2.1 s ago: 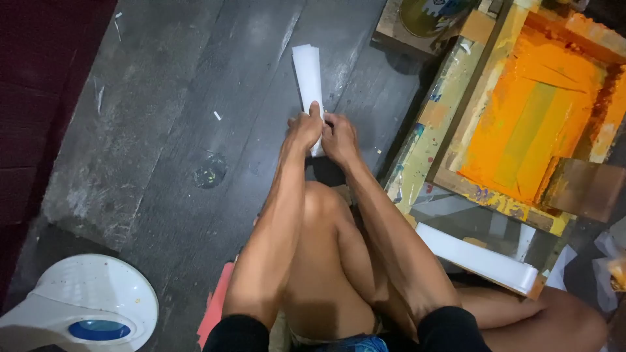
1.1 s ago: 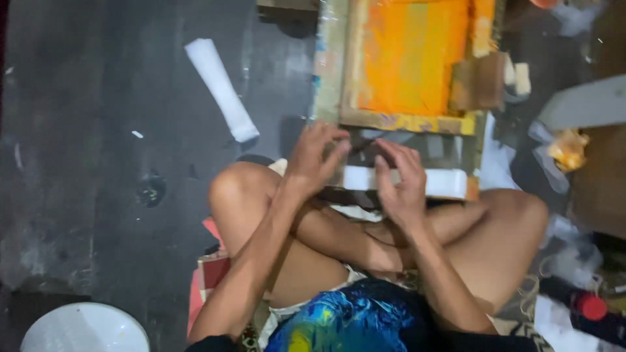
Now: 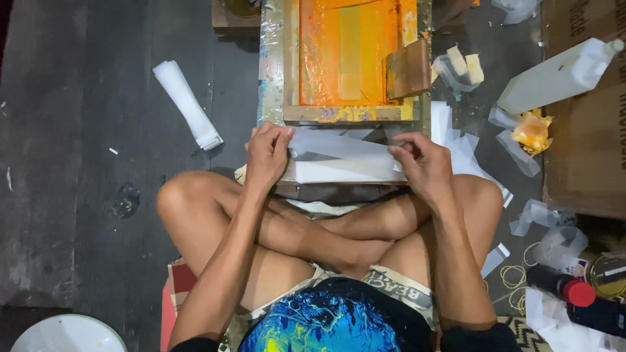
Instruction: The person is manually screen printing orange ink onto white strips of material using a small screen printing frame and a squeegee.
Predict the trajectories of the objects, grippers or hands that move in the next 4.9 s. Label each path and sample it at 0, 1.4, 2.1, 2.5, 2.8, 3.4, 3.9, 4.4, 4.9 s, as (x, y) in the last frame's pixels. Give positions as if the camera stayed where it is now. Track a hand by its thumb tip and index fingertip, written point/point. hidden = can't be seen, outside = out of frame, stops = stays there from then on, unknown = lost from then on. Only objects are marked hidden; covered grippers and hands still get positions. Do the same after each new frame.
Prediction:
wooden screen printing frame with orange ink: (350, 41) outside outside (358, 12) (354, 36) (353, 30) (340, 29) stops
wooden squeegee: (408, 69) (408, 69) (408, 69) (408, 69) (408, 69) (408, 69) (395, 55) (352, 29) (349, 103)
single translucent white strip: (342, 149) (355, 81) (351, 82) (351, 103) hidden hidden hidden hidden hidden
left hand: (292, 129)/(292, 143) (292, 34)/(270, 1) (292, 35)/(270, 4) (296, 82)/(276, 53) (301, 122)/(286, 98) (317, 118)/(290, 92) (302, 59)/(284, 48) (298, 46)/(282, 40) (294, 47)/(277, 39)
right hand: (393, 152)/(395, 143) (331, 130)/(350, 108) (334, 137)/(354, 113) (344, 154)/(355, 130) (351, 154)/(360, 131) (365, 138)/(372, 114) (388, 59)/(407, 35) (355, 27)/(342, 9) (356, 103)/(342, 92)

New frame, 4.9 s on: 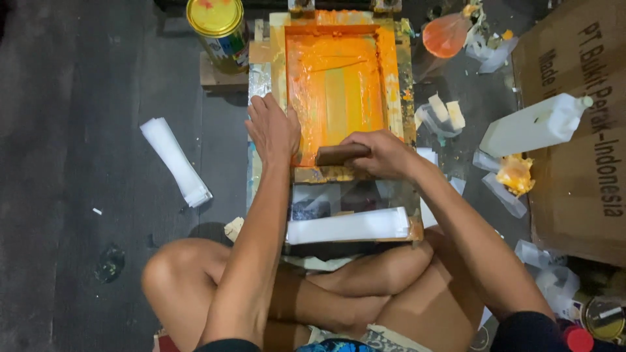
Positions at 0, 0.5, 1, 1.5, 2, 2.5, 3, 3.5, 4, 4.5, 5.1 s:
wooden squeegee: (344, 154) (335, 75) (341, 140) (335, 89) (341, 132) (337, 82) (341, 149) (337, 80) (340, 155) (336, 62) (342, 145)
right hand: (354, 164)/(340, 153) (341, 87)/(331, 77) (354, 151)/(343, 145) (343, 104)/(333, 90) (356, 144)/(343, 135) (344, 95)/(338, 82) (360, 160)/(339, 148) (344, 93)/(336, 77) (360, 167)/(341, 152) (340, 75)/(333, 60) (353, 159)/(339, 145)

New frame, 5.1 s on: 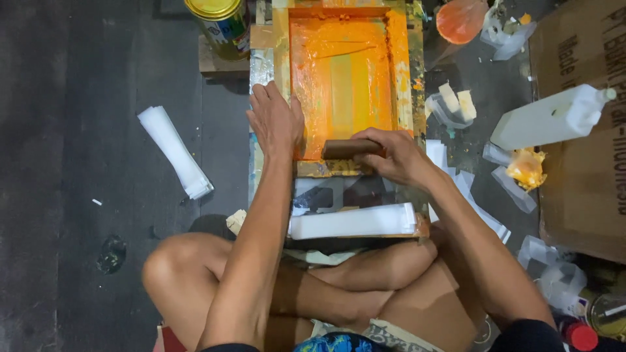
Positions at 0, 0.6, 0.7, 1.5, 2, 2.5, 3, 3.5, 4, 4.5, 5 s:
wooden squeegee: (353, 150) (347, 89) (349, 117) (346, 51) (351, 151) (351, 87) (347, 127) (354, 153) (348, 66) (352, 154) (349, 58)
right hand: (363, 159)/(348, 145) (351, 99)/(345, 83) (352, 126)/(344, 112) (348, 60)/(342, 44) (365, 159)/(351, 144) (361, 101)/(347, 83) (353, 134)/(343, 121) (368, 162)/(350, 147) (350, 76)/(344, 59) (363, 162)/(349, 146) (352, 68)/(346, 48)

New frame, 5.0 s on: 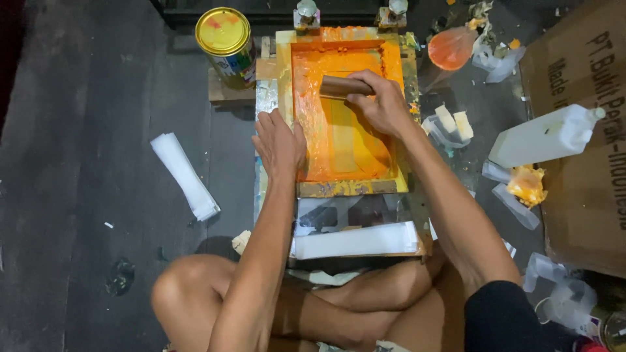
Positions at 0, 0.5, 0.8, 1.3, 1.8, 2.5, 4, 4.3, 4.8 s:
wooden squeegee: (346, 88) (341, 189) (343, 189) (337, 95) (351, 194) (335, 107) (347, 200) (347, 98) (342, 192)
right hand: (349, 96)/(343, 79) (357, 180)/(347, 167) (360, 184)/(345, 171) (345, 104)/(338, 88) (362, 182)/(349, 171) (344, 117)/(338, 101) (360, 187)/(346, 177) (352, 105)/(345, 89) (355, 172)/(344, 163)

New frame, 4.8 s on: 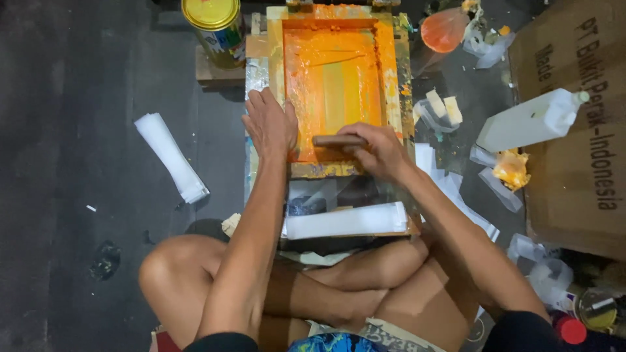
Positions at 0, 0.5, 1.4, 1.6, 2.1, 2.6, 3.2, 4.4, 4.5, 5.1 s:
wooden screen printing frame with orange ink: (333, 90) (333, 90) (345, 90) (350, 75) (350, 74) (339, 90) (347, 93) stops
wooden squeegee: (340, 142) (398, 117) (402, 124) stops
single translucent white strip: hidden hidden hidden (350, 168) (350, 168) (373, 191) (159, 155) (164, 147) (165, 152) (167, 156)
left hand: (289, 100)/(270, 92) (292, 101)/(273, 94) (313, 182)/(286, 144) (317, 166)/(284, 128) (313, 145)/(277, 110) (310, 187)/(281, 151) (169, 142)/(186, 156) (144, 142)/(150, 143) stops
right hand: (349, 146)/(338, 136) (405, 131)/(412, 118) (391, 186)/(397, 172) (363, 204)/(361, 192) (351, 205)/(347, 193) (435, 175)/(451, 157) (185, 200)/(169, 202) (168, 148)/(165, 137) (163, 149)/(161, 135) (167, 145)/(162, 138)

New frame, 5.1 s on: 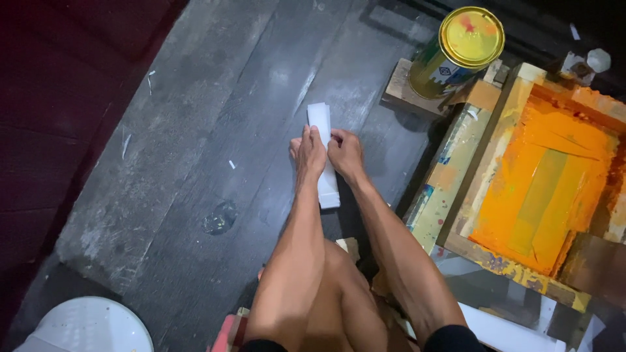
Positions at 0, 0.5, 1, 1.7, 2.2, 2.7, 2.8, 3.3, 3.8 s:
thick stack of white strips: (511, 332) (511, 332) (511, 332) (511, 332) (511, 332) (511, 332) (511, 332) (512, 340) (496, 345)
left hand: (312, 128)/(307, 126) (309, 125)/(310, 126) (421, 195)/(421, 176) outside outside outside outside outside/(533, 348) outside/(501, 348)
right hand: (333, 143)/(329, 133) (342, 145)/(339, 134) (486, 287)/(485, 264) outside/(604, 340) outside outside outside/(617, 341) outside outside

